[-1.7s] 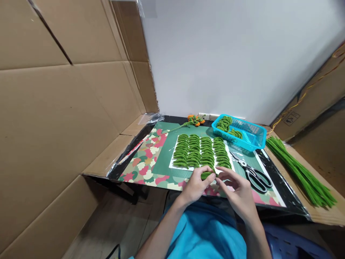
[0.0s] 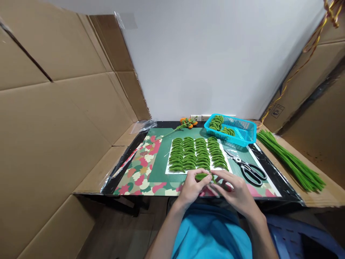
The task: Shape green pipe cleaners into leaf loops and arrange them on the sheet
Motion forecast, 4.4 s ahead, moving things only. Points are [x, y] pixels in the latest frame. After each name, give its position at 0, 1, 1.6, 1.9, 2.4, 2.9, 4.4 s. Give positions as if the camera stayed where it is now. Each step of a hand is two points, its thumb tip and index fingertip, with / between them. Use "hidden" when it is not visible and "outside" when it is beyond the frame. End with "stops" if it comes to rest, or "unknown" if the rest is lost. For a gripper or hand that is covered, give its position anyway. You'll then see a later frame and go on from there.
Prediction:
small green pipe cleaner leaf: [201, 176] [199, 173] [199, 174] [201, 177] [204, 181] [206, 185] hidden
left hand: [212, 175]/[210, 177] [209, 173]/[206, 172] [212, 171]/[209, 176] [212, 179]/[214, 182] [211, 169]/[209, 180] [215, 182]/[213, 189] [213, 173]/[209, 181]
right hand: [213, 184]/[209, 173] [212, 174]/[212, 183] [211, 169]/[220, 182] [210, 165]/[222, 180] [213, 171]/[218, 181] [211, 173]/[221, 186] [213, 173]/[216, 183]

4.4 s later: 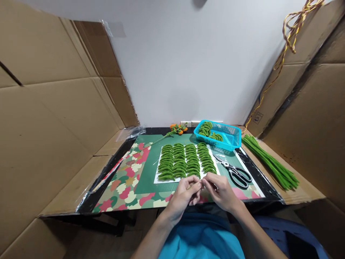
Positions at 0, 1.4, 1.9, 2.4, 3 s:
left hand: [204, 181]/[201, 189] [205, 177]/[204, 191] [203, 178]/[203, 190] [201, 188]/[205, 192] [201, 183]/[204, 185]

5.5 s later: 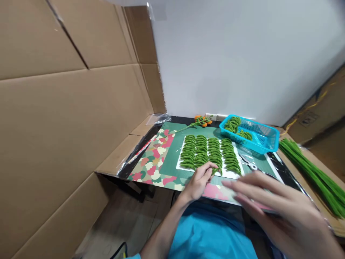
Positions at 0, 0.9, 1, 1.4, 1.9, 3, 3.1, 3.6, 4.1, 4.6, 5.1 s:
small green pipe cleaner leaf: [215, 171] [223, 174] [224, 173] [221, 174] [222, 174] [229, 178] [226, 178] stops
left hand: [214, 169]/[219, 171] [224, 176]/[220, 186] [225, 177]/[219, 191] [225, 179]/[218, 193] [224, 178]/[218, 193] [224, 180]/[218, 196] [223, 182]/[218, 198] [223, 181]/[215, 195] [222, 179]/[211, 191] stops
right hand: [238, 205]/[223, 185] [228, 174]/[224, 173] [227, 171]/[225, 172] [227, 172]/[225, 167] [227, 172]/[223, 168] [229, 176]/[230, 171] [229, 176]/[227, 172] [231, 175]/[225, 172] stops

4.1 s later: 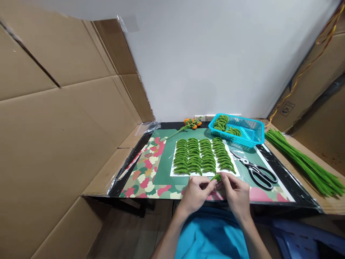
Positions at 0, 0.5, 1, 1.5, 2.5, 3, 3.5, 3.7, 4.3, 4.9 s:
small green pipe cleaner leaf: [217, 178] [217, 178] [218, 178] [220, 179] [217, 176] [219, 176] [219, 175] [215, 172] [225, 173] [226, 172]
left hand: [216, 180]/[207, 195] [216, 181]/[210, 197] [217, 181]/[208, 196] [216, 181]/[209, 198] [215, 177]/[209, 193] [215, 175]/[209, 191] [215, 175]/[213, 190] [213, 174]/[214, 176] [214, 177]/[217, 183] [215, 178]/[217, 184]
right hand: [221, 174]/[217, 177] [221, 175]/[217, 175] [223, 174]/[218, 174] [217, 177]/[215, 178] [219, 175]/[216, 174] [217, 176]/[215, 174] [218, 175]/[215, 172] [219, 174]/[215, 170] [231, 171]/[228, 172] [230, 170]/[228, 169]

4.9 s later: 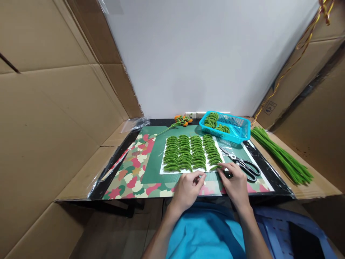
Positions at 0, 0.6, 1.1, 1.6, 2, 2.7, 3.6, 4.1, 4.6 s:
long green pipe cleaner: hidden hidden hidden hidden hidden hidden [288, 135] [253, 138] [196, 168]
left hand: [205, 176]/[207, 181] [205, 176]/[207, 182] [205, 176]/[207, 181] [205, 175]/[206, 179] [193, 164]/[198, 157] [201, 167]/[203, 166] [200, 169]/[203, 167] [198, 168]/[200, 161] [191, 170]/[190, 164]
right hand: [219, 167]/[217, 166] [219, 167]/[218, 166] [221, 166]/[217, 164] [224, 163]/[220, 163] [273, 161]/[269, 158] [292, 169]/[292, 166] [292, 164]/[306, 154] [293, 175]/[287, 159] [244, 168]/[235, 166]

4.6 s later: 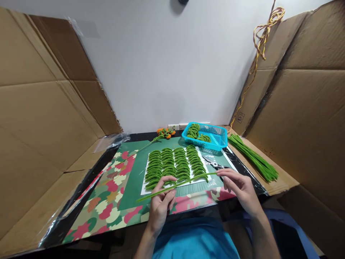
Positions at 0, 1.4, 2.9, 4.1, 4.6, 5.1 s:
long green pipe cleaner: [181, 184] [190, 171] [201, 174] [205, 176] [206, 177] [205, 180]
left hand: [176, 187]/[175, 181] [187, 186]/[189, 193] [190, 190]/[192, 197] [191, 191]/[189, 197] [190, 190]/[189, 197] [189, 192]/[186, 199]
right hand: [225, 177]/[217, 176] [190, 190]/[189, 191] [193, 190]/[191, 190] [193, 190]/[192, 189] [192, 190]/[192, 188] [210, 185]/[205, 177]

